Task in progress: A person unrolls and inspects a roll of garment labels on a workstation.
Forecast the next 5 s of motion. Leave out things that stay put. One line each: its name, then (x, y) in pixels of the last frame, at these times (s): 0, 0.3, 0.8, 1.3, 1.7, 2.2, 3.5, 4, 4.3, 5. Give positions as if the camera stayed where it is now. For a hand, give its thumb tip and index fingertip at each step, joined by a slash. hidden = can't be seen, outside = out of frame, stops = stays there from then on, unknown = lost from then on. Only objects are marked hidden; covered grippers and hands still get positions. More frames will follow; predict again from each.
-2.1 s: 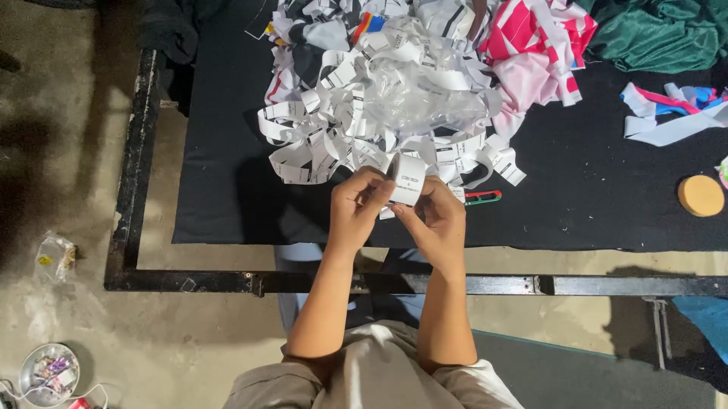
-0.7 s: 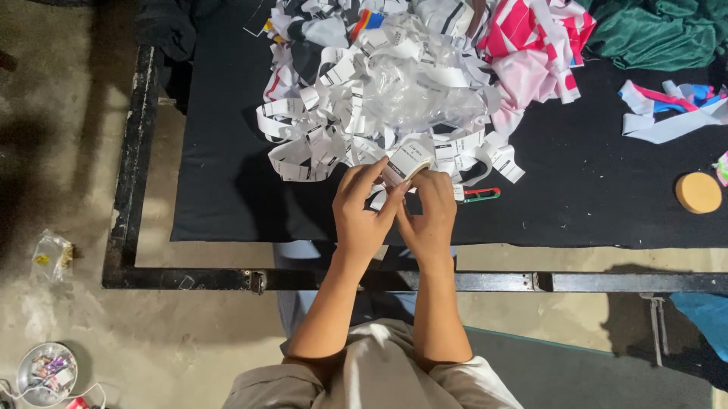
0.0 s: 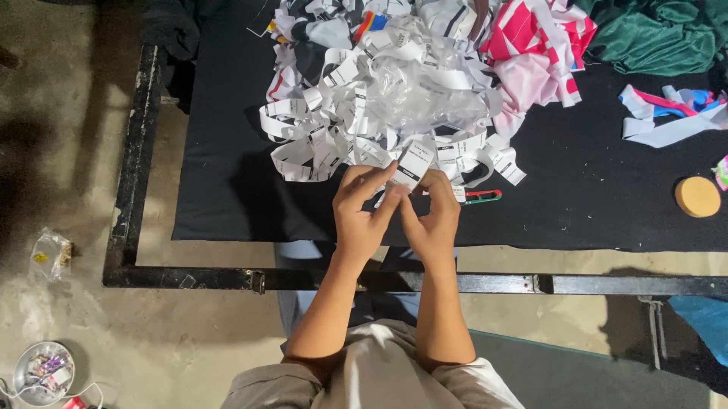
roll of white garment labels: (412, 167) (413, 177) (413, 182) (410, 179) (416, 184) (421, 186) (413, 177) (414, 179) (421, 171) (424, 170)
left hand: (400, 186)/(395, 162) (401, 187)/(401, 163) (398, 196)/(405, 166) (393, 193)/(397, 163) (396, 195)/(407, 164) (403, 199)/(413, 167) (398, 193)/(393, 164) (396, 196)/(399, 166) (410, 197)/(405, 167) (423, 200)/(405, 176)
right hand: (403, 187)/(409, 187) (397, 194)/(405, 194) (402, 202)/(407, 196) (404, 199)/(403, 194) (425, 200)/(411, 201) (430, 203)/(418, 202) (408, 190)/(406, 187) (421, 192)/(411, 189) (423, 189)/(415, 181) (423, 191)/(424, 188)

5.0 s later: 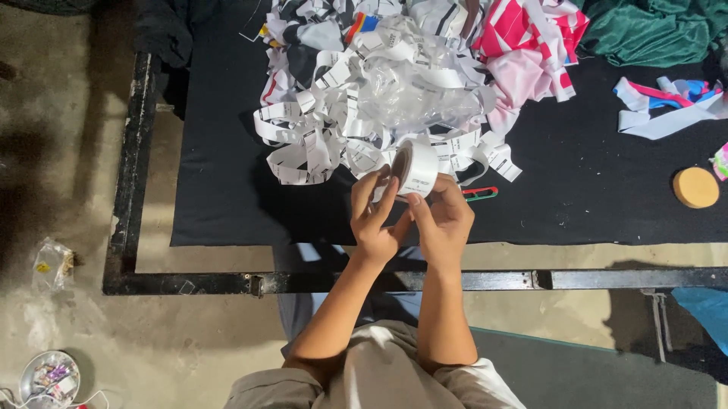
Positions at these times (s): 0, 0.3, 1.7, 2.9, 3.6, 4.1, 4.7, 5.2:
roll of white garment labels: (415, 168) (422, 168) (393, 195) (364, 184) (394, 190) (373, 186) (379, 188) (374, 186)
left hand: (416, 199)/(396, 175) (404, 195)/(396, 179) (373, 172)/(406, 161) (335, 163)/(370, 155) (376, 161)/(406, 156) (324, 134)/(368, 163) (355, 155)/(364, 171) (353, 140)/(376, 166)
right hand: (415, 190)/(416, 187) (422, 191)/(424, 186) (412, 206)/(395, 203) (392, 206)/(391, 220) (414, 196)/(416, 211) (393, 195)/(397, 214) (392, 194)/(399, 215) (388, 193)/(392, 216)

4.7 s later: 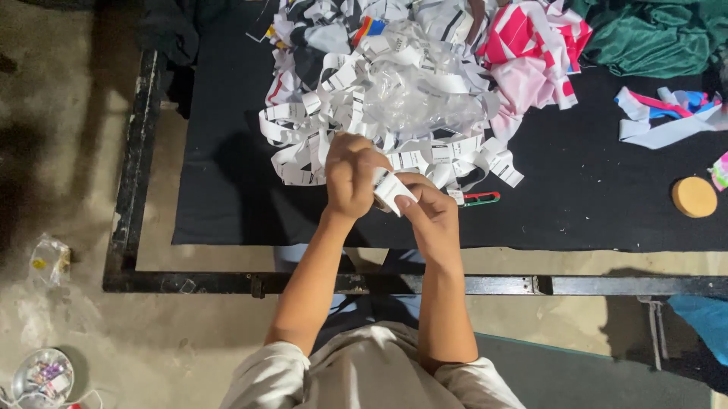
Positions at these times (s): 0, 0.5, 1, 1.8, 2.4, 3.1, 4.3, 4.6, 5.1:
roll of white garment labels: (387, 190) (381, 187) (368, 193) (378, 194) (370, 191) (358, 188) (331, 139) (343, 124) (344, 114)
left hand: (364, 156)/(372, 173) (362, 141)/(383, 168) (330, 156)/(361, 181) (362, 155)/(375, 182) (324, 146)/(365, 173) (310, 156)/(359, 176) (286, 102)/(336, 126) (300, 81)/(349, 107) (290, 68)/(341, 90)
right hand: (399, 196)/(405, 217) (394, 195)/(398, 217) (385, 202)/(392, 223) (382, 198)/(388, 217) (382, 199)/(389, 216) (368, 206)/(375, 162) (411, 172)/(398, 128) (380, 192)/(360, 183) (344, 184)/(352, 165)

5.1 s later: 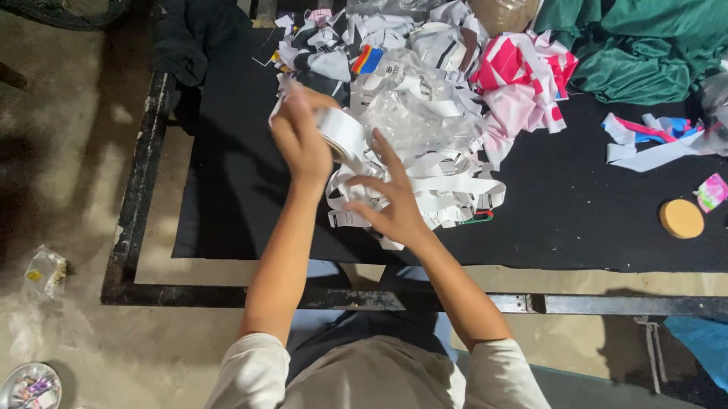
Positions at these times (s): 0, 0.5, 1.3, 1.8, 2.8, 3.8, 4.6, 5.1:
roll of white garment labels: (341, 135) (367, 152) (244, 119) (235, 133) (247, 142) (254, 143) (317, 191) (318, 198)
tangled pile of white label strip with clear plastic wrap: (415, 145) (415, 145) (413, 148) (409, 142) (395, 156) (415, 83) (426, 124) (426, 124)
left hand: (293, 93)/(339, 113) (327, 111)/(363, 131) (179, 92)/(234, 115) (174, 95)/(224, 114) (189, 115)/(234, 126) (200, 106)/(225, 107) (281, 177)/(321, 180) (276, 198)/(325, 176)
right hand: (340, 201)/(348, 183) (389, 174)/(389, 163) (412, 208)/(410, 188) (413, 191)/(421, 163) (378, 203)/(385, 144) (432, 123)/(435, 101) (441, 193)/(460, 146) (417, 186)/(409, 181)

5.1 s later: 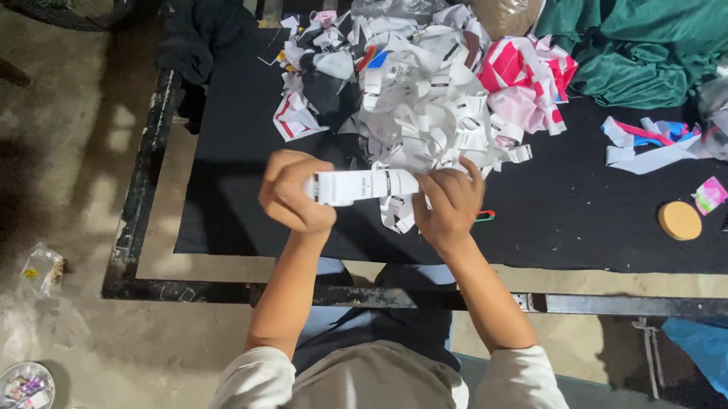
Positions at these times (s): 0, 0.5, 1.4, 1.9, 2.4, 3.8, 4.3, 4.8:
roll of white garment labels: (328, 189) (317, 174) (339, 174) (357, 173) (362, 184) (403, 189) (382, 189) (363, 201)
left hand: (288, 187)/(335, 167) (258, 155)/(316, 161) (285, 160)/(321, 158) (314, 143)/(354, 152) (357, 185)/(362, 161) (389, 205)/(375, 155) (402, 196)/(392, 173) (367, 192)/(373, 182)
right hand: (422, 182)/(415, 176) (425, 186)/(420, 193) (359, 196)/(360, 204) (364, 193)/(369, 197) (369, 198)/(376, 205) (428, 182)/(424, 169) (401, 197)/(400, 181) (405, 210)/(403, 209)

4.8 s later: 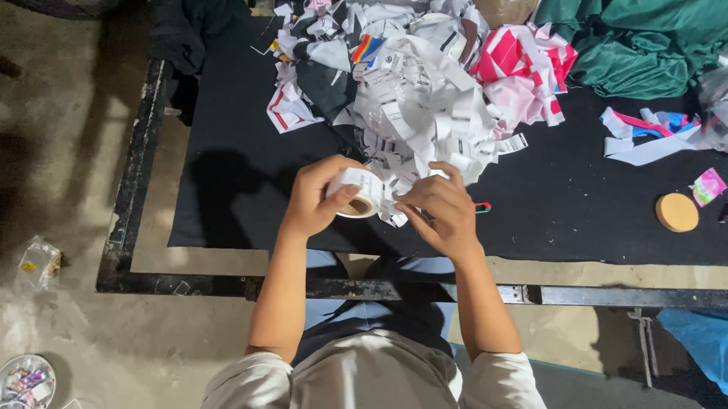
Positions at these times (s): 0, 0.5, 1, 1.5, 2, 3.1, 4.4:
roll of white garment labels: (355, 193) (349, 188) (350, 187) (351, 180) (346, 177) (391, 191) (366, 200)
left hand: (359, 184)/(365, 174) (350, 186)/(355, 166) (338, 184)/(345, 165) (316, 179)/(339, 157) (301, 190)/(328, 162) (374, 190)/(380, 201) (359, 184)/(359, 211)
right hand: (398, 203)/(396, 201) (419, 182)/(420, 193) (400, 191)/(402, 201) (382, 194)/(380, 195) (374, 192)/(370, 189) (410, 174)/(404, 168) (398, 181)/(392, 186)

